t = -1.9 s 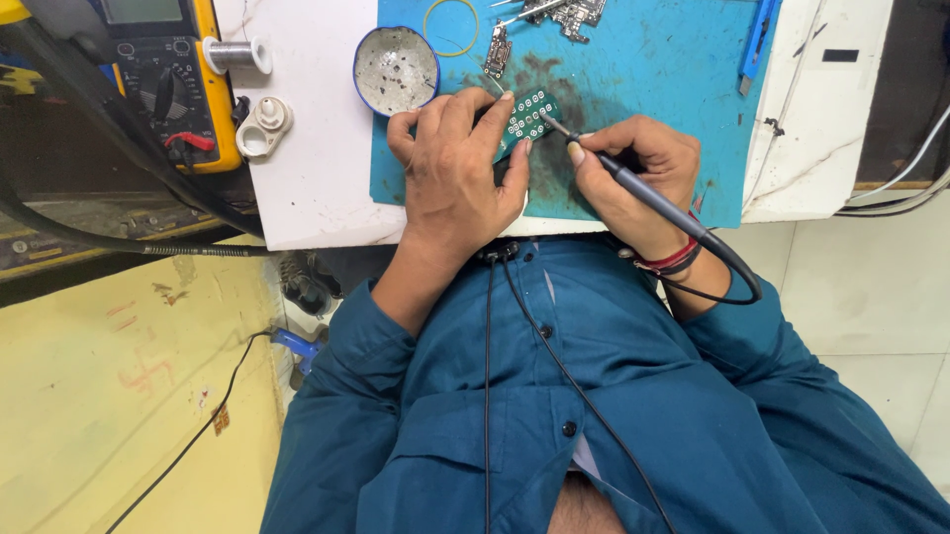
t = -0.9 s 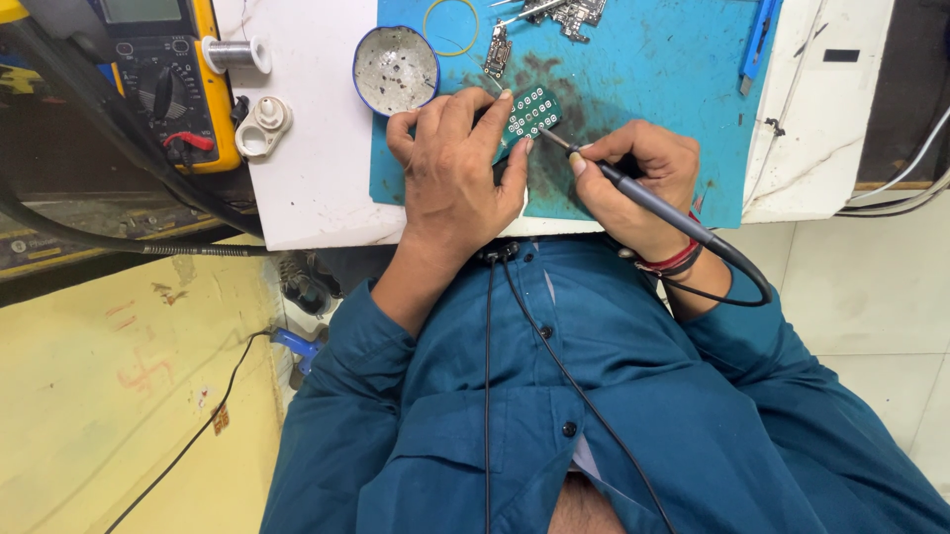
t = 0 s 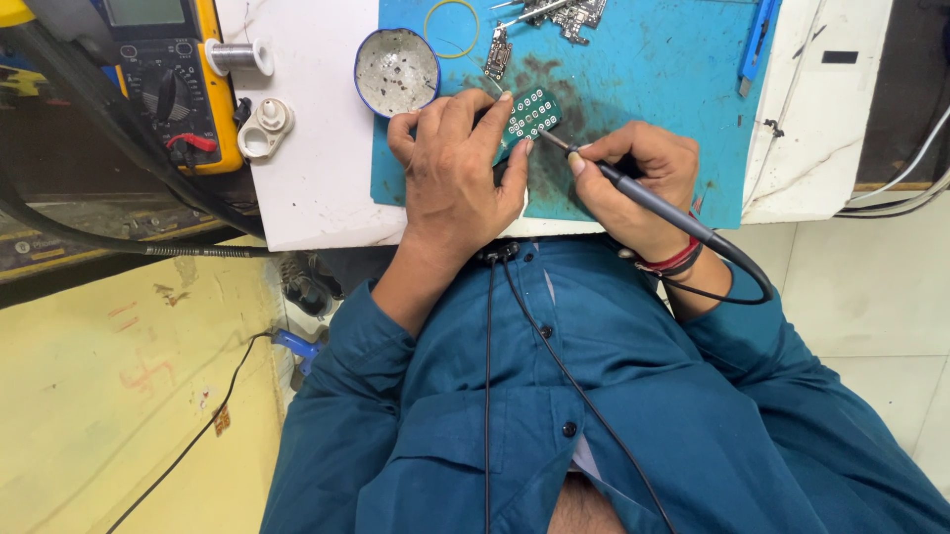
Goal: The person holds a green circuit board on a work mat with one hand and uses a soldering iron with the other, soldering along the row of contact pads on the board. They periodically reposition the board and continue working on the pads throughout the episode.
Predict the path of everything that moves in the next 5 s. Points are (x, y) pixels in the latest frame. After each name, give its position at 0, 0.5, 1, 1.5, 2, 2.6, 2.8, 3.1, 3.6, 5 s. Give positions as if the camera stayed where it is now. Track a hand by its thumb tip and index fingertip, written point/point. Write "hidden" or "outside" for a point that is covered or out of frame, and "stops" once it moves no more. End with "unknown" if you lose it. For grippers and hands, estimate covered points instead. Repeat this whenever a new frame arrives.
green circuit board: (521, 122) (521, 118) (481, 147) (498, 135) (513, 124) (503, 128) (507, 124) (503, 129) (511, 123) (515, 123)
grey soldering iron: (635, 193) (642, 185) (542, 173) (459, 127) (601, 159) (567, 174) (566, 188) (559, 187) (573, 181) (593, 183)
left hand: (524, 147)/(506, 100) (529, 147)/(503, 87) (463, 197)/(439, 199) (392, 220)/(371, 206) (512, 161)/(475, 89) (509, 160)/(473, 97) (507, 159)/(470, 102) (508, 159)/(473, 116) (510, 159)/(471, 123) (510, 160)/(475, 130)
right hand: (581, 157)/(591, 158) (588, 142)/(601, 133) (491, 140)/(485, 104) (431, 148)/(426, 78) (561, 156)/(563, 110) (524, 177)/(529, 129) (521, 187)/(526, 146) (516, 191)/(522, 147) (526, 175)/(532, 140) (579, 164)/(560, 139)

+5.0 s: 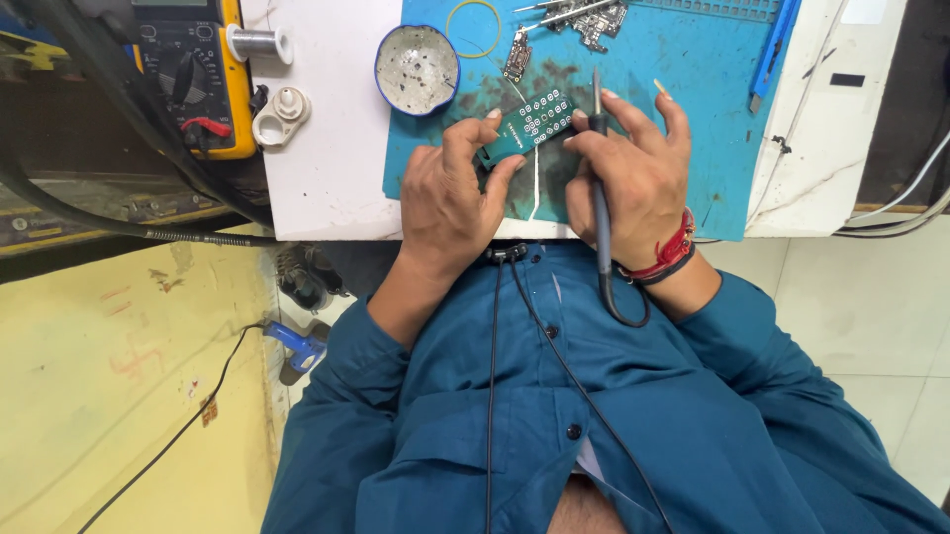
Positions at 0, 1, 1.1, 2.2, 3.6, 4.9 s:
grey soldering iron: (600, 190) (608, 188) (620, 181) (611, 195) (616, 191) (622, 195)
right hand: (587, 170)/(570, 144) (572, 159)/(581, 139) (583, 168)/(612, 121) (566, 163)/(574, 152) (568, 160)/(577, 149) (573, 160)/(587, 140)

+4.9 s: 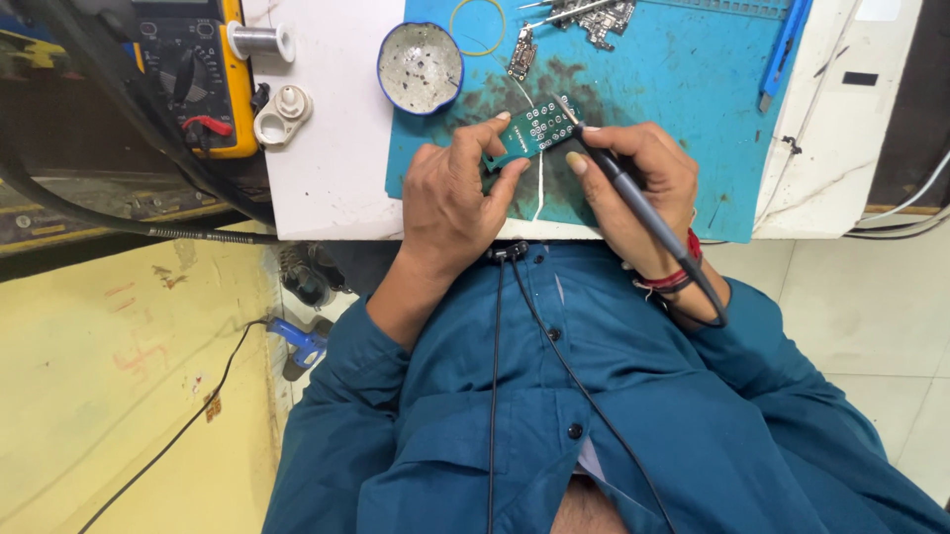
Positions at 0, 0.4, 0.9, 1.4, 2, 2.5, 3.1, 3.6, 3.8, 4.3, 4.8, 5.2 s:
grey soldering iron: (628, 194) (618, 203) (622, 203) (621, 208) stops
right hand: (578, 159)/(593, 138) (564, 173)/(583, 159) (569, 169)/(583, 159) (568, 170)/(582, 160) (569, 169)/(582, 158) (568, 169)/(581, 160) (568, 169)/(580, 160) (563, 177)/(573, 166) stops

